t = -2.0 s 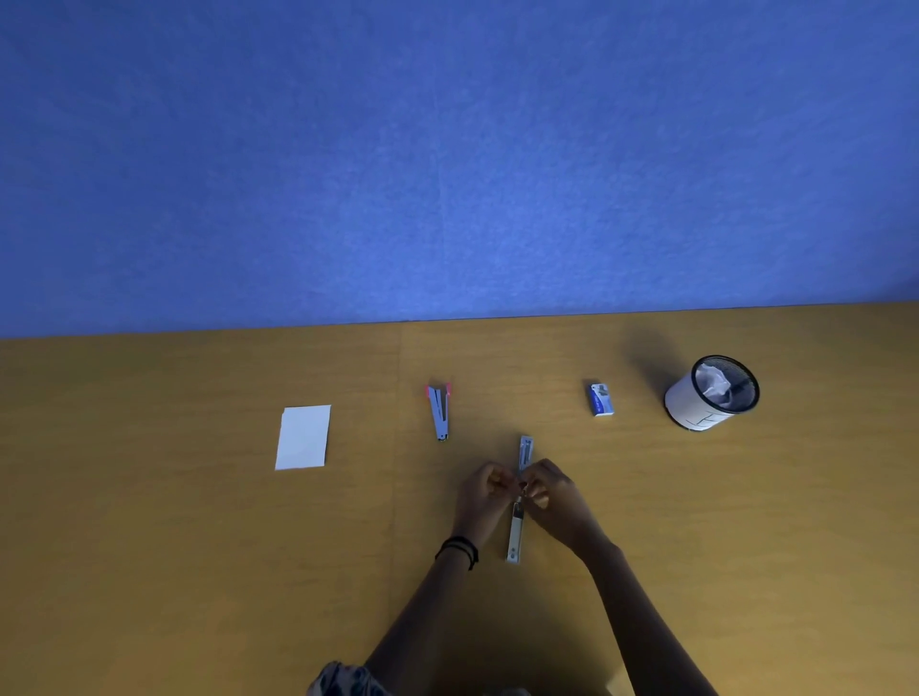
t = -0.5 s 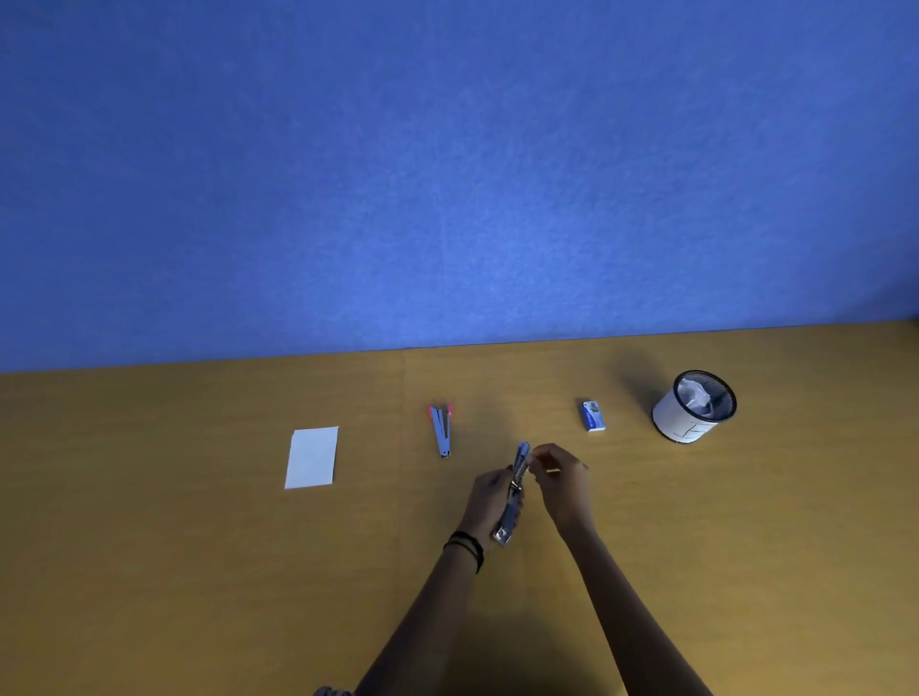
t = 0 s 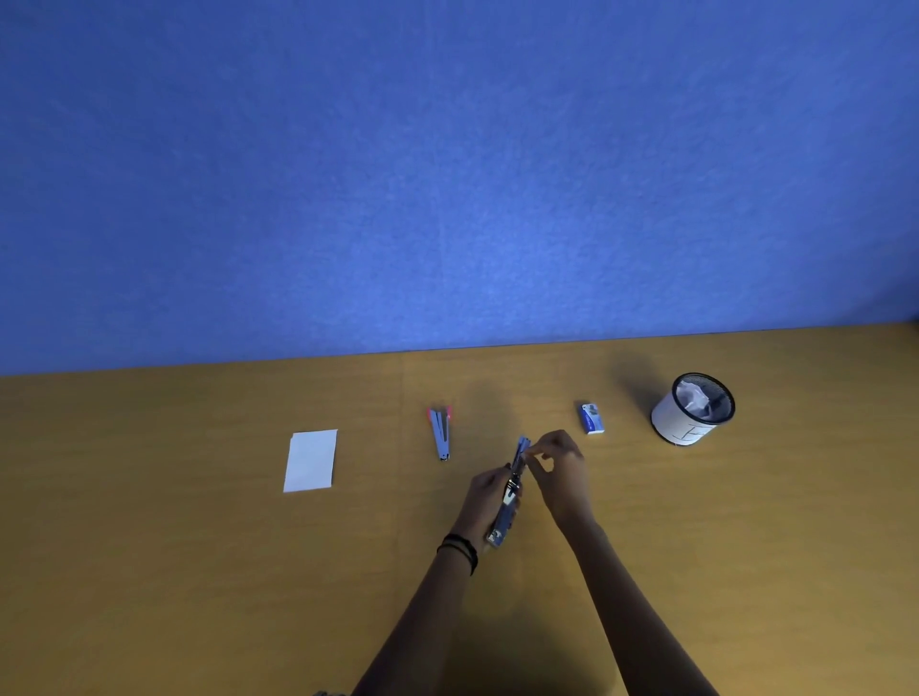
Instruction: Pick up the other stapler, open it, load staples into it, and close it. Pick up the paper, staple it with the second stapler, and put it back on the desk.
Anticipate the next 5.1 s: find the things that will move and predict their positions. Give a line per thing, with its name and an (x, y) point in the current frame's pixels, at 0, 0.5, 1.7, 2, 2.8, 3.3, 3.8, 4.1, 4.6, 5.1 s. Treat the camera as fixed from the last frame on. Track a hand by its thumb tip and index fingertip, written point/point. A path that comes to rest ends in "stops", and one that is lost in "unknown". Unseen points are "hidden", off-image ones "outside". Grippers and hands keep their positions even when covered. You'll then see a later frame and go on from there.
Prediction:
white and silver stapler: (510, 492) (464, 463) (511, 458) (512, 462) (518, 457) (504, 455) (493, 447) (516, 456) (533, 472) (552, 478)
small white paper sheets: (310, 461) (310, 461) (310, 461) (310, 461) (313, 458) (323, 449) (433, 433) (476, 446) (486, 476) (493, 486)
left hand: (511, 472)/(523, 490) (453, 446)/(474, 454) (504, 470)/(515, 476) (514, 482)/(518, 485) (322, 469)/(285, 462) (313, 456)/(293, 448) (415, 434)/(412, 429) (456, 450)/(450, 442) (459, 476)/(468, 458) (456, 474)/(485, 478)
right hand: (527, 458)/(525, 453) (491, 521)/(482, 482) (516, 448)/(518, 428) (514, 431)/(491, 449) (508, 419)/(499, 430) (493, 421)/(487, 437) (459, 434)/(468, 453) (483, 451)/(497, 460) (510, 476)/(512, 473) (533, 484)/(516, 482)

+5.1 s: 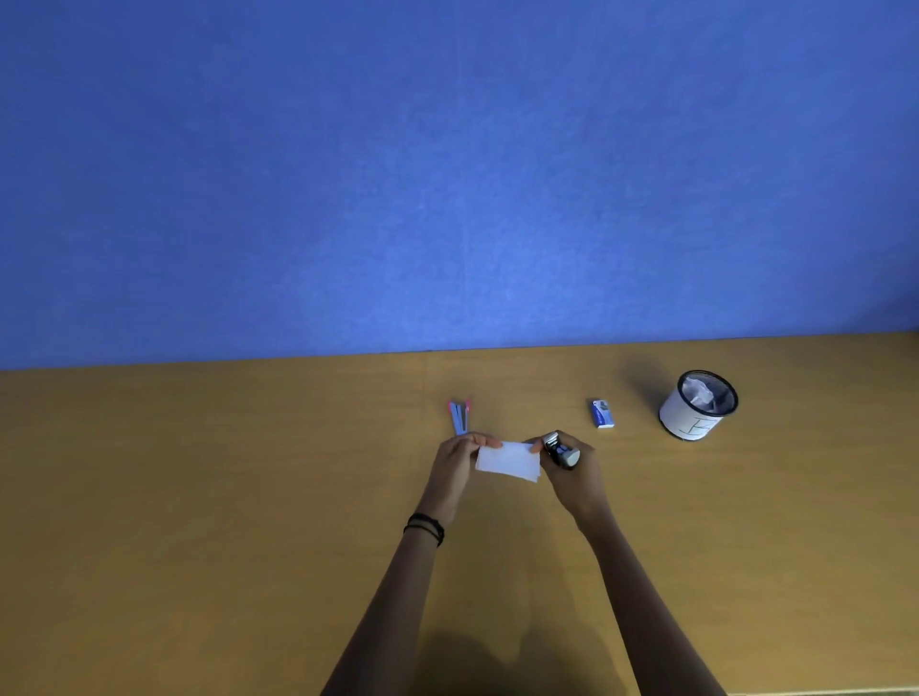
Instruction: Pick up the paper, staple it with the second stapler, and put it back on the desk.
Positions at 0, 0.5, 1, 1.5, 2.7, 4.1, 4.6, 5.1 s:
white and silver stapler: (561, 452) (587, 449) (559, 462) (575, 465) (548, 488) (548, 484) (531, 470) (532, 429)
small white paper sheets: (508, 461) (510, 457) (524, 480) (534, 436) (531, 460) (535, 455) (513, 435) (471, 384)
left hand: (475, 447)/(501, 451) (498, 448)/(508, 436) (514, 462)/(531, 454) (522, 448)/(535, 433) (508, 464)/(530, 435) (514, 461)/(536, 433) (496, 449)/(514, 424) (459, 411)/(472, 398)
right hand: (544, 458)/(529, 454) (558, 439)/(550, 441) (535, 467)/(539, 473) (547, 442)/(548, 452) (525, 458)/(515, 463) (529, 455)/(525, 467) (514, 444)/(508, 457) (520, 433)/(528, 432)

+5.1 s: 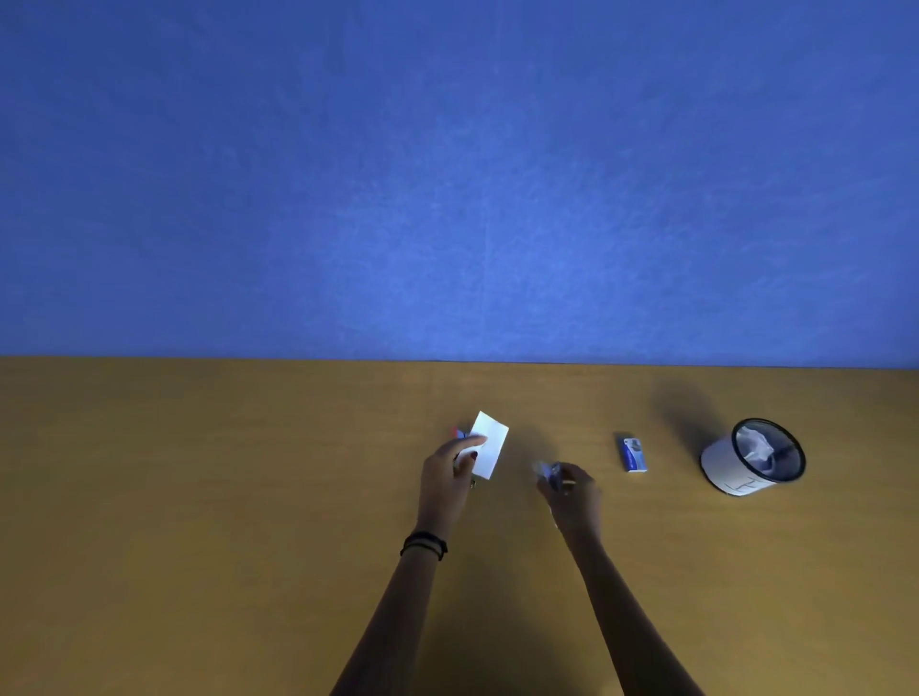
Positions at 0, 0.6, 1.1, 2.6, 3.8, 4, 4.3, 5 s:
white and silver stapler: (553, 479) (532, 450) stops
small white paper sheets: (485, 445) (471, 451) (482, 448) (546, 504) (576, 534) (571, 523) stops
left hand: (468, 456)/(483, 440) (465, 452)/(472, 449) (468, 454)/(482, 438) (522, 489)/(523, 500) (539, 524)/(546, 521) (548, 530)/(555, 530) (549, 528)/(555, 525) (561, 514)/(564, 540)
right hand: (537, 480)/(547, 478) (523, 444)/(544, 441) (535, 426)/(544, 418) (557, 504)/(553, 508) (571, 537)/(566, 529) (574, 529)/(570, 529) (600, 522)/(577, 524) (596, 532)/(578, 490)

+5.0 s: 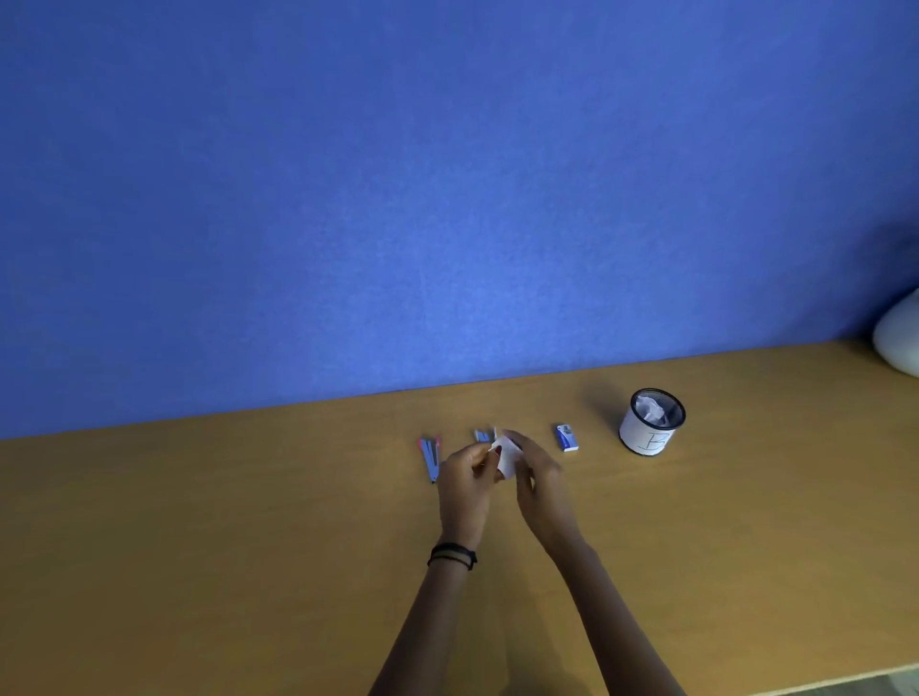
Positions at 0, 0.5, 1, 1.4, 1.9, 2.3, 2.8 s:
small white paper sheets: (507, 453) (524, 461) (586, 433) (627, 415) (670, 396) (663, 404) hidden
left hand: (494, 449)/(500, 470) (514, 458)/(530, 457) (518, 465)/(529, 459) (506, 481)/(516, 472) (511, 490)/(488, 457) (516, 504)/(484, 457) (520, 508)/(485, 459)
right hand: (521, 459)/(504, 430) (521, 463)/(507, 448) (575, 463)/(571, 493) (629, 438)/(623, 451) (678, 395)/(671, 403) (671, 412)/(668, 410) (657, 414)/(653, 415)

